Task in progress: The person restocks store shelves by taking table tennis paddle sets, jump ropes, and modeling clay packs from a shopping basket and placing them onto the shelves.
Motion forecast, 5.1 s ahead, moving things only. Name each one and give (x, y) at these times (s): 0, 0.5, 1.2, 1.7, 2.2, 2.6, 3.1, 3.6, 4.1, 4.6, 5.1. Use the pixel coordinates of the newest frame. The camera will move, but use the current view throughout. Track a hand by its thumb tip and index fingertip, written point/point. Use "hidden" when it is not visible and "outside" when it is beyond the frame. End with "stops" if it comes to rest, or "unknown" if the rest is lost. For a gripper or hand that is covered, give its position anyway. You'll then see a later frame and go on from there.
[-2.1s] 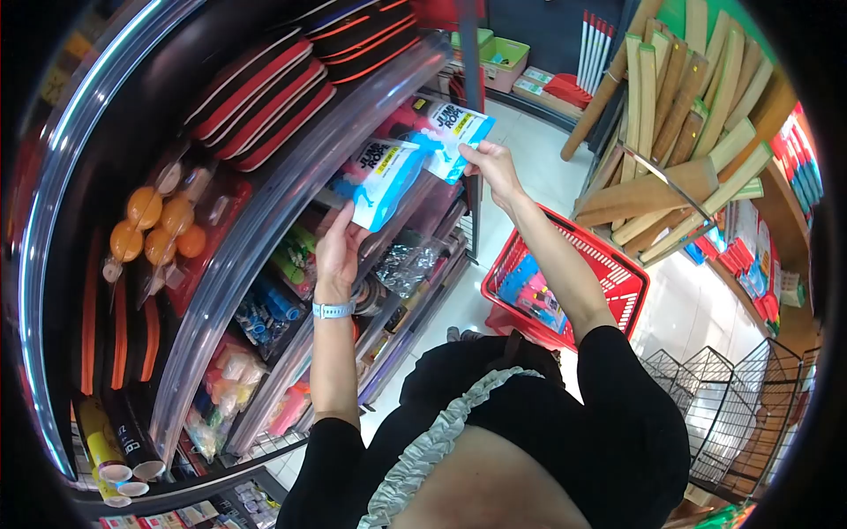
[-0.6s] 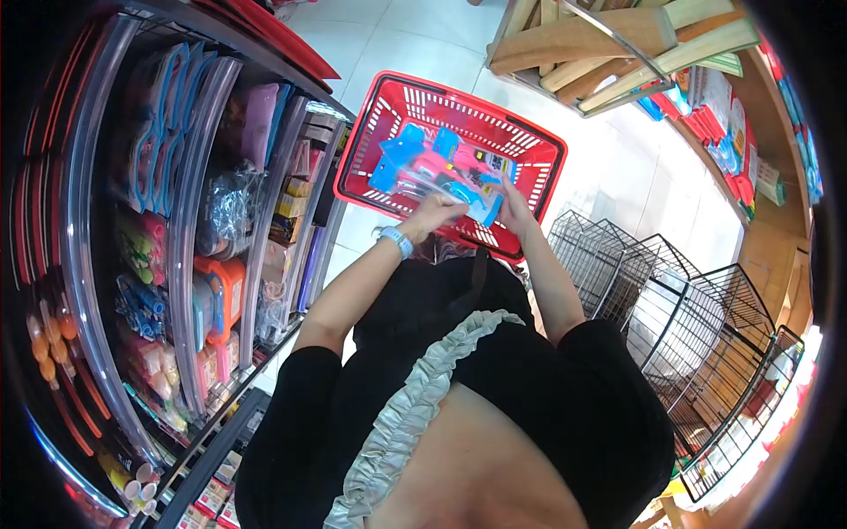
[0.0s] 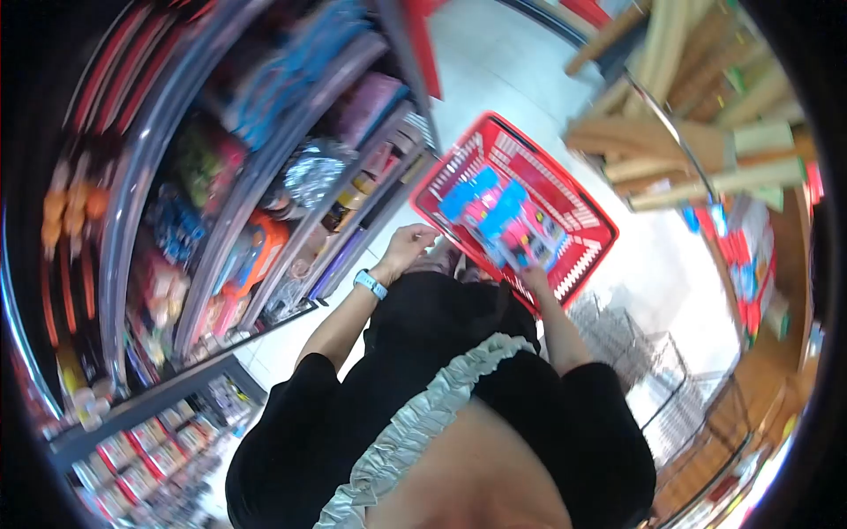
pink jump rope in blue pouch: hidden (231, 101) (246, 112) (266, 118) (376, 206) (450, 213) (476, 215) (470, 218) stops
pink jump rope in blue pouch: hidden (271, 36) (290, 41) (337, 61) (488, 190) (491, 183) (499, 190) stops
pink jump rope in blue pouch: hidden hidden hidden hidden hidden hidden hidden (257, 97) (257, 97) (269, 114) (278, 125)
pink jump rope in blue pouch: hidden hidden hidden hidden hidden hidden hidden (322, 34) (322, 34) (330, 41) (364, 70)
left hand: (435, 234)/(439, 235) (255, 171)/(253, 159) (248, 145)/(257, 146) (259, 152)/(274, 146) (382, 239)/(385, 238) (456, 243)/(457, 246) (474, 240)/(473, 248) (346, 199)/(358, 200) (241, 142)/(258, 139) (258, 152)/(269, 154) (271, 160)/(280, 154)
right hand: (517, 271)/(521, 273) (430, 130)/(429, 128) (314, 48)/(320, 57) (399, 86)/(393, 82) (534, 201)/(530, 199) (516, 204)/(516, 200) (529, 253)/(528, 256) (501, 202)/(499, 204) (320, 58)/(328, 58) (317, 63)/(323, 67) (405, 97)/(398, 89)

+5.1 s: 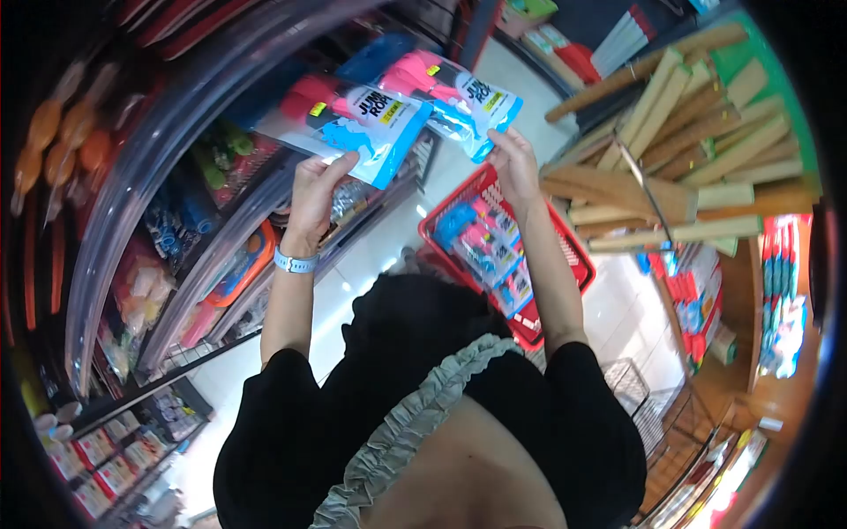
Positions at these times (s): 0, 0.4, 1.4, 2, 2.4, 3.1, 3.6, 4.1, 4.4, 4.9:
pink jump rope in blue pouch: (349, 122) (440, 201) (498, 254) (498, 254) (498, 254) (498, 254) (498, 254) hidden hidden hidden
pink jump rope in blue pouch: (441, 93) (508, 210) hidden hidden hidden hidden hidden hidden hidden hidden
pink jump rope in blue pouch: hidden hidden hidden (308, 98) (308, 98) (329, 122) (350, 134) (490, 208) (511, 235) (523, 240)
pink jump rope in blue pouch: hidden hidden hidden (376, 53) (376, 53) (412, 79) (504, 186) (527, 218) (534, 216) (534, 216)
left hand: (350, 158)/(359, 154) (440, 239)/(441, 242) (437, 255)/(437, 259) (322, 177)/(303, 158) (300, 144)/(318, 146) (333, 180)/(349, 185) (348, 165)/(356, 168) (478, 245)/(478, 247) (498, 263)/(495, 270) (509, 257)/(506, 265)
right hand: (492, 134)/(484, 124) (546, 241)/(542, 234) (508, 295)/(504, 297) (437, 124)/(433, 115) (411, 65)/(411, 70) (462, 96)/(461, 94) (560, 185)/(559, 184) (547, 221)/(547, 224) (511, 249)/(505, 250) (549, 249)/(537, 243)

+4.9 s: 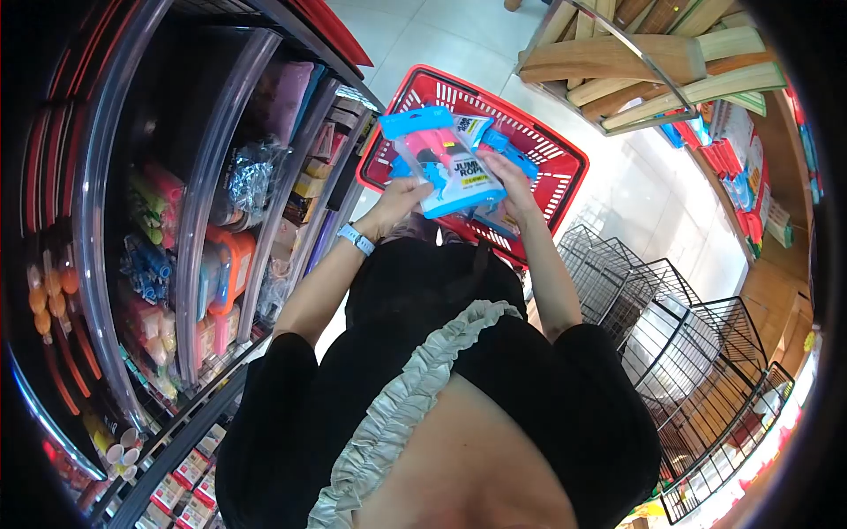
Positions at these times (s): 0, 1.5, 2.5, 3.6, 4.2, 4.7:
green beaded jump rope pack: (148, 202) (148, 202) (188, 211) (480, 150) (520, 187) (520, 187)
light blue beaded jump rope pack: (143, 271) hidden (161, 265) (395, 155) (487, 189) (490, 187)
left hand: (431, 187)/(435, 196) (142, 299)/(125, 301) (148, 275)/(127, 272) (399, 178)/(397, 143) (469, 200)/(477, 182) (312, 223)/(316, 214)
right hand: (487, 159)/(475, 155) (152, 232)/(150, 200) (200, 236)/(204, 218) (481, 174)/(487, 177) (506, 221)/(516, 210) (463, 198)/(465, 191)

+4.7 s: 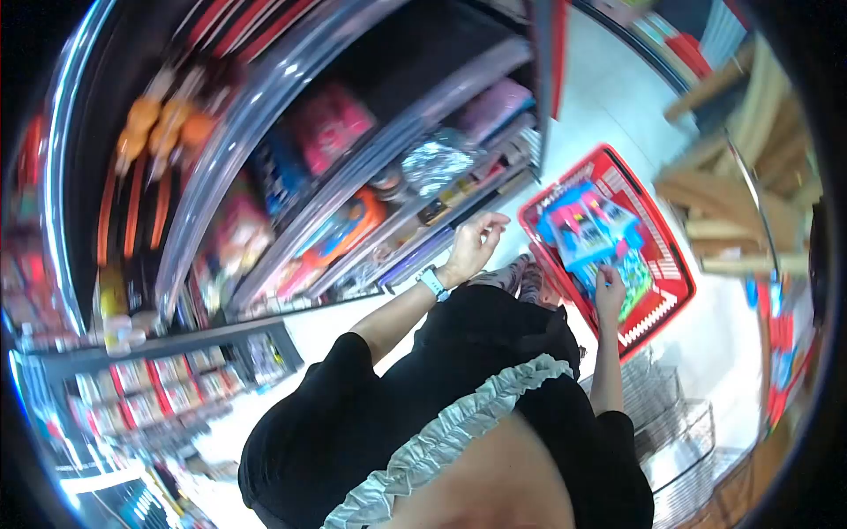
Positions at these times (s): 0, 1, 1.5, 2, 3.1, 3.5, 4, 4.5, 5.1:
dark blue beaded jump rope pack: (279, 172) (266, 194) (361, 210) (575, 214) (622, 300) hidden hidden hidden (621, 285)
narrow clay pack with blue label: hidden hidden hidden hidden hidden (233, 257) (233, 257) (243, 269) (286, 246)
narrow clay pack with pink label: hidden hidden hidden hidden hidden (225, 267) (223, 266) (219, 286) (257, 269)
left hand: (497, 229)/(503, 223) (267, 221)/(262, 220) (386, 288)/(390, 278) (548, 266)/(577, 246) (495, 295)/(499, 273) (280, 299)/(255, 292) (232, 284)/(213, 274) (243, 310)/(232, 298) (302, 310)/(293, 280)
right hand: (599, 271)/(601, 265) (369, 230)/(369, 226) (370, 236)/(364, 214) (582, 241)/(581, 223) (616, 281)/(628, 272) (412, 225)/(411, 209) (241, 241)/(252, 220) (255, 273)/(262, 243) (336, 306)/(334, 258)

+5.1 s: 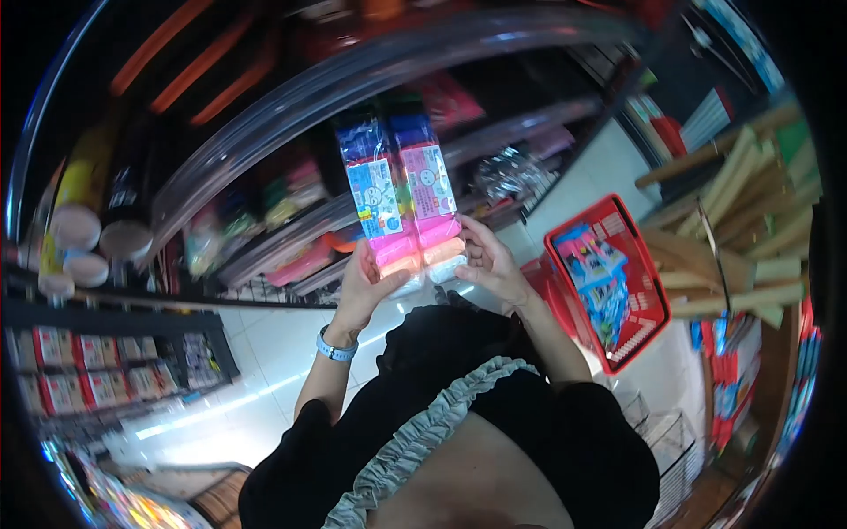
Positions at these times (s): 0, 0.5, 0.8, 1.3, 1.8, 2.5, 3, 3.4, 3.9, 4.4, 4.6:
narrow clay pack with blue label: (375, 196) (570, 222) (602, 236) (593, 229) stops
narrow clay pack with pink label: (427, 185) (638, 247) (652, 262) (643, 267) stops
wide clay pack with pink label: (211, 244) (211, 244) (211, 244) (211, 244) (211, 244) (211, 244) (211, 244) (288, 161) (327, 159) (331, 169) (355, 183)
narrow clay pack with pink label: hidden hidden hidden hidden (341, 138) hidden hidden (361, 139) (380, 140) (383, 150) (413, 159)
left hand: (409, 272)/(393, 234) (572, 271)/(576, 245) (607, 251)/(603, 249) (524, 273)/(521, 269) (452, 228)/(455, 207) (332, 154)/(323, 120) (354, 159)/(352, 136) (328, 175)/(315, 136) (342, 193)/(341, 168) (311, 193)/(323, 184) (343, 216)/(340, 193)
right hand: (459, 271)/(458, 218) (592, 298)/(601, 273) (612, 286)/(615, 278) (584, 284)/(597, 273) (608, 300)/(617, 293) (432, 158)/(433, 136) (397, 129)/(407, 107) (361, 130)/(366, 114) (384, 138)/(387, 121) (396, 166)/(402, 141) (435, 186)/(435, 151)

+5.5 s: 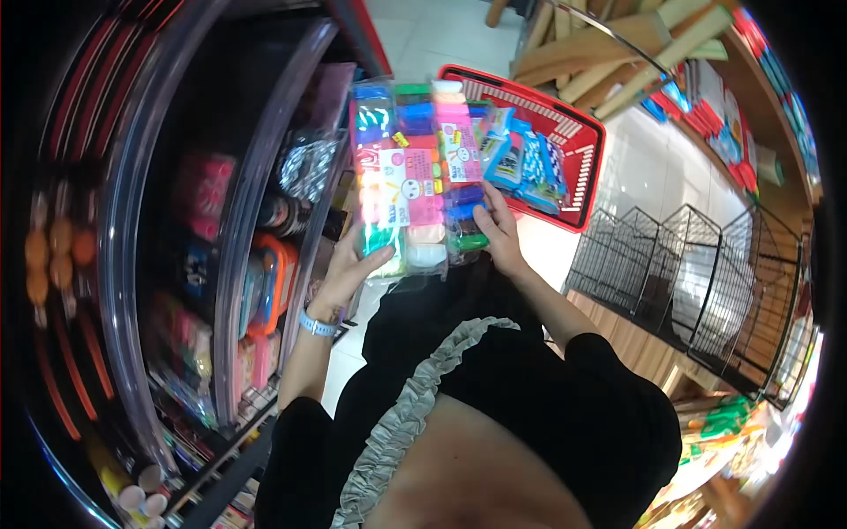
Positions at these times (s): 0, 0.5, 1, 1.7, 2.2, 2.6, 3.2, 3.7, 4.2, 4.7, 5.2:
wide clay pack with pink label: (397, 179) (530, 144) (530, 160) (530, 160) (530, 160) (530, 160) (530, 160) (530, 160) (530, 160) (530, 160) hidden
narrow clay pack with pink label: (458, 165) (572, 153) (570, 154) hidden hidden hidden hidden hidden (568, 180) (568, 180) hidden
large clay pack with blue label: (212, 388) (212, 388) (212, 388) (212, 388) (212, 388) (213, 388) (227, 392) (233, 372) (223, 367) (294, 218) (477, 155)
wide clay pack with pink label: (199, 259) (199, 259) (199, 259) (199, 259) (199, 259) (205, 347) (226, 327) (229, 344) (223, 330) (413, 160) (563, 158)
left hand: (394, 249)/(386, 216) (530, 156)/(521, 147) (476, 191)/(476, 189) (267, 357)/(261, 350) (214, 407)/(197, 406) (212, 410)/(199, 404) (247, 435)/(226, 431) (225, 436)/(227, 426) (233, 428)/(221, 412) (305, 318)/(290, 286) (476, 175)/(475, 168)
right hand: (477, 210)/(481, 180) (579, 172)/(579, 166) (552, 177)/(561, 160) (423, 189)/(417, 180) (211, 354)/(189, 335) (185, 378)/(184, 357) (208, 368)/(200, 345) (220, 376)/(204, 343) (233, 358)/(214, 314) (478, 201)/(464, 160) (582, 181)/(582, 168)

